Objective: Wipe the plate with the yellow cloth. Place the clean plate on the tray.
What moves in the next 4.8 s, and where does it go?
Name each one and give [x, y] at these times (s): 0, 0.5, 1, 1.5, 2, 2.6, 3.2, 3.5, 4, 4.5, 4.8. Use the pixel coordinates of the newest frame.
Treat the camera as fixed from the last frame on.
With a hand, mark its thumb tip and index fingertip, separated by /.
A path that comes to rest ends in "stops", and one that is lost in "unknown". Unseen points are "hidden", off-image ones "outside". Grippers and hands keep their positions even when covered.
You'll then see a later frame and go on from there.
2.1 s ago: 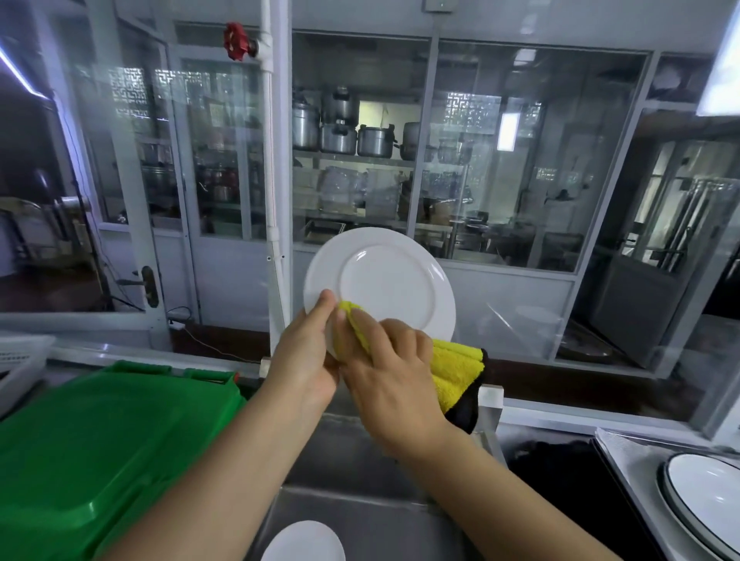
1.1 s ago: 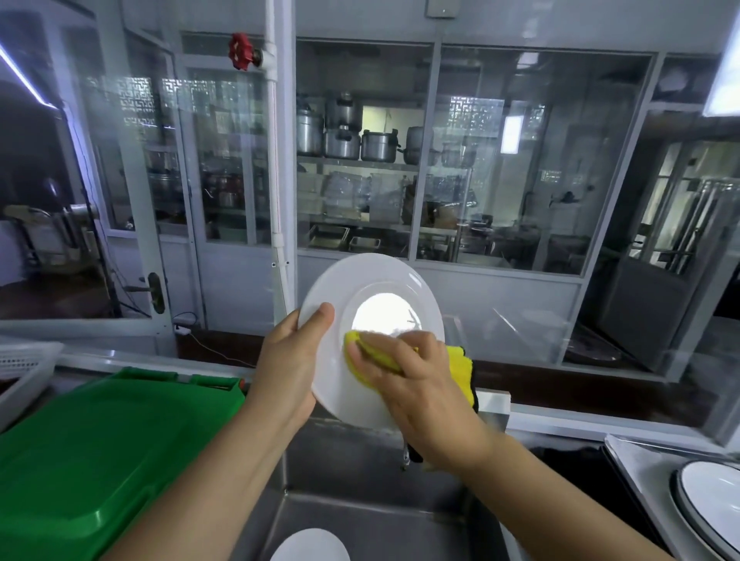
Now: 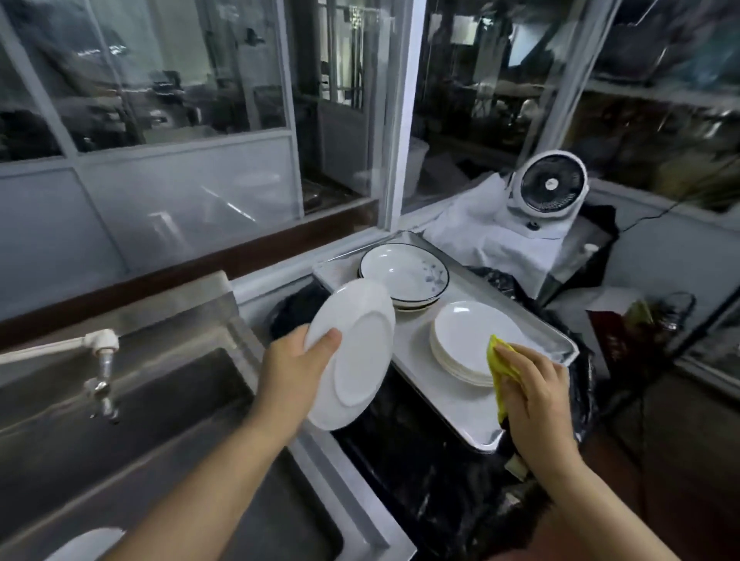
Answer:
yellow and black cloth: [502, 370] [579, 330] [579, 331] [553, 327] [508, 326] [476, 344] [206, 436] [148, 499] [150, 509] [147, 503] [133, 494]
white plate: [350, 353] [478, 315] [479, 328] [478, 337] [480, 334] [480, 334] hidden hidden hidden hidden hidden
white plate: [88, 548] [88, 548] [88, 548] [88, 548] [88, 548] [88, 548] [88, 548] [88, 548] outside outside outside
left hand: [334, 327]/[338, 342] [500, 325]/[491, 325] [486, 334]/[494, 337] [515, 375]/[494, 354] [436, 342]/[428, 345] [407, 366]/[403, 367] outside outside outside outside outside
right hand: [503, 376]/[495, 351] [584, 332]/[574, 314] [582, 331]/[571, 315] [557, 330]/[546, 314] [479, 329]/[473, 307] [445, 342]/[434, 322] [168, 467]/[158, 445] [121, 536]/[106, 510] [130, 535]/[118, 514] [120, 520]/[117, 502] [110, 512]/[101, 494]

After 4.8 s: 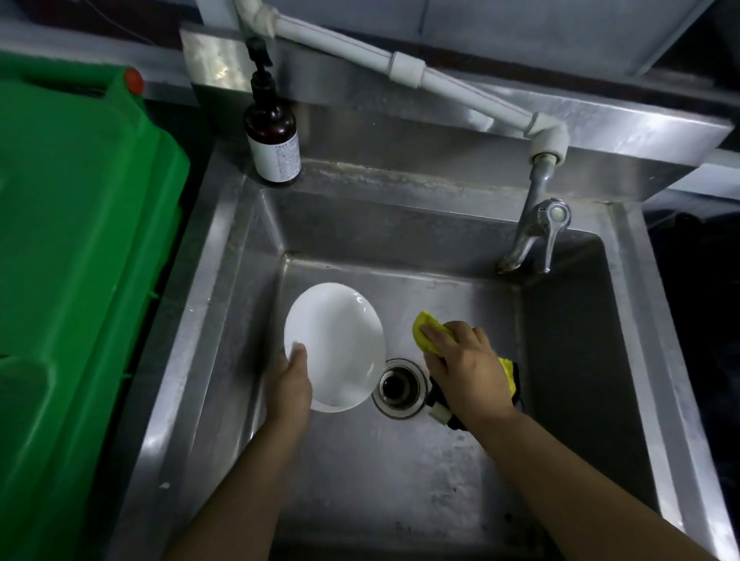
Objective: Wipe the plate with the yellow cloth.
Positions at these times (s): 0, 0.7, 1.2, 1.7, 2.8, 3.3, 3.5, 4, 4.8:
white plate: [334, 345] [493, 194] hidden hidden hidden hidden hidden hidden hidden

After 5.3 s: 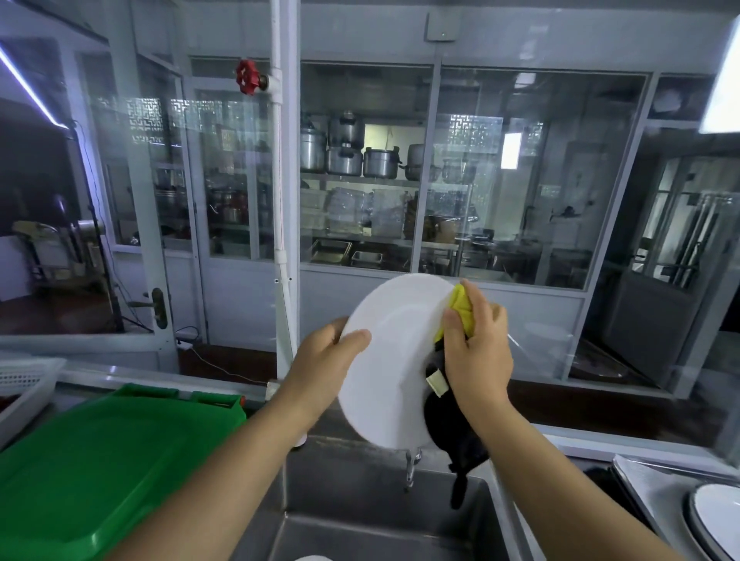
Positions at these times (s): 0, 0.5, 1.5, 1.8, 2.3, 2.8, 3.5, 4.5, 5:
yellow and black cloth: [453, 341] [454, 336] [448, 365] [454, 326] [444, 345] [442, 349] [436, 352] [427, 358] [420, 328]
white plate: [405, 361] [385, 352] [387, 366] [405, 378] [380, 323] [382, 355] [384, 351] [391, 369] [390, 379]
left hand: [370, 329]/[381, 332] [338, 297]/[362, 319] [324, 310]/[354, 328] [354, 322]/[373, 338] [315, 319]/[337, 320] [337, 299]/[365, 338] [340, 321]/[348, 320] [353, 326]/[361, 325] [373, 338]/[379, 334]
right hand: [451, 309]/[463, 279] [431, 336]/[441, 297] [424, 374]/[414, 338] [431, 321]/[433, 278] [430, 335]/[453, 323] [441, 349]/[444, 336] [427, 347]/[444, 319] [390, 357]/[382, 335] [414, 323]/[411, 292]

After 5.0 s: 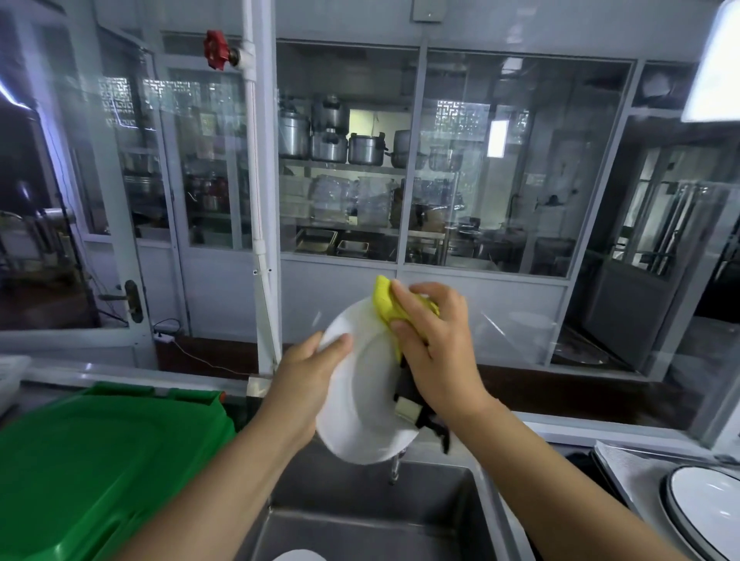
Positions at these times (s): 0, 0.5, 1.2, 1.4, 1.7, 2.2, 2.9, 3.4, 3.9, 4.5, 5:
yellow and black cloth: [402, 324] [407, 333] [431, 345] [413, 337] [429, 339] [431, 349] [406, 391] [375, 405] [405, 376] [519, 474] outside
white plate: [370, 379] [365, 372] [365, 369] [362, 382] [365, 345] [364, 371] [355, 325] [360, 331] [352, 376] [458, 428] outside
left hand: [352, 335]/[359, 330] [359, 335]/[365, 340] [363, 332]/[366, 321] [379, 342]/[374, 341] [354, 312]/[355, 303] [350, 320]/[354, 318] [294, 304]/[302, 302] [303, 325]/[322, 333] [294, 340]/[300, 335] [417, 378]/[430, 375] outside
right hand: [396, 318]/[393, 285] [407, 288]/[389, 280] [418, 304]/[415, 293] [389, 308]/[378, 289] [429, 290]/[421, 281] [422, 302]/[419, 293] [402, 386]/[409, 342] [333, 406]/[308, 381] [400, 374]/[389, 338] [517, 487]/[495, 446] outside

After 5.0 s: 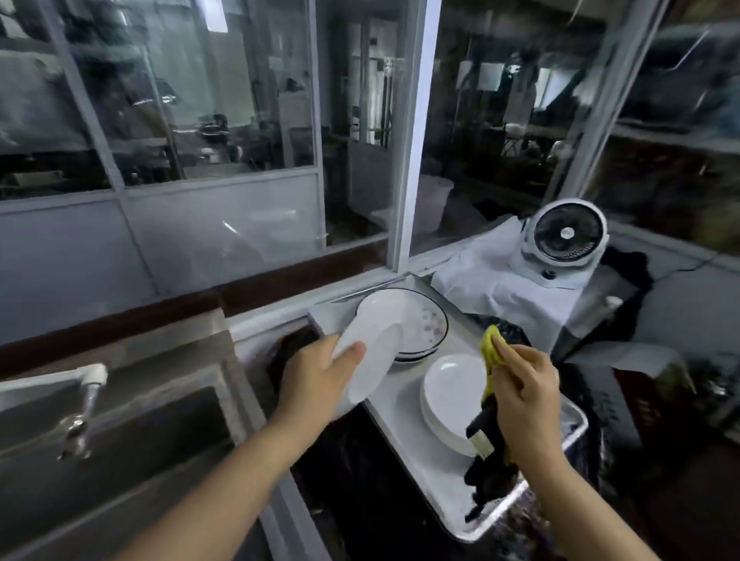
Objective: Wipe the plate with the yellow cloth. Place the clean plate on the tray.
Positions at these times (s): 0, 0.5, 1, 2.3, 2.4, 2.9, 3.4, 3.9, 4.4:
yellow and black cloth: [489, 376] [595, 394] [586, 391] [499, 395] [499, 392] [451, 408] [184, 455] outside outside
white plate: [364, 361] [470, 375] [468, 387] [470, 401] [470, 401] [470, 401] [470, 401] hidden hidden
left hand: [358, 338]/[360, 356] [495, 393]/[487, 392] [483, 399]/[491, 404] [446, 435]/[434, 421] [433, 434]/[423, 427] [366, 444]/[364, 437] outside outside outside
right hand: [499, 368]/[488, 331] [593, 392]/[597, 362] [586, 390]/[590, 361] [465, 376]/[462, 357] [462, 383]/[461, 359] [426, 392]/[412, 374] [177, 458]/[157, 434] outside/[69, 553] outside/[86, 559]

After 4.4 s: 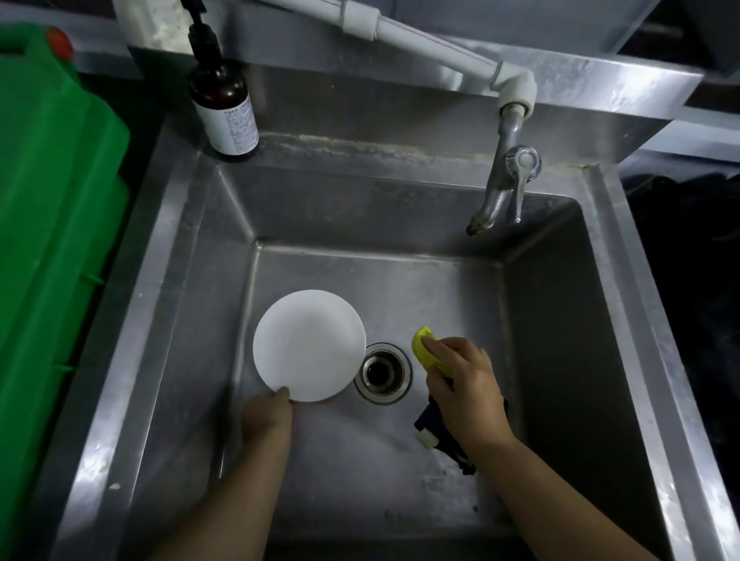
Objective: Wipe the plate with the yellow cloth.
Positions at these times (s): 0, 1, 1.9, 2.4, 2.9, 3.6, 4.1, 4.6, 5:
white plate: [309, 345] [311, 339] [431, 75] outside hidden hidden hidden hidden hidden
left hand: [286, 391]/[293, 405] [280, 360]/[276, 359] unknown

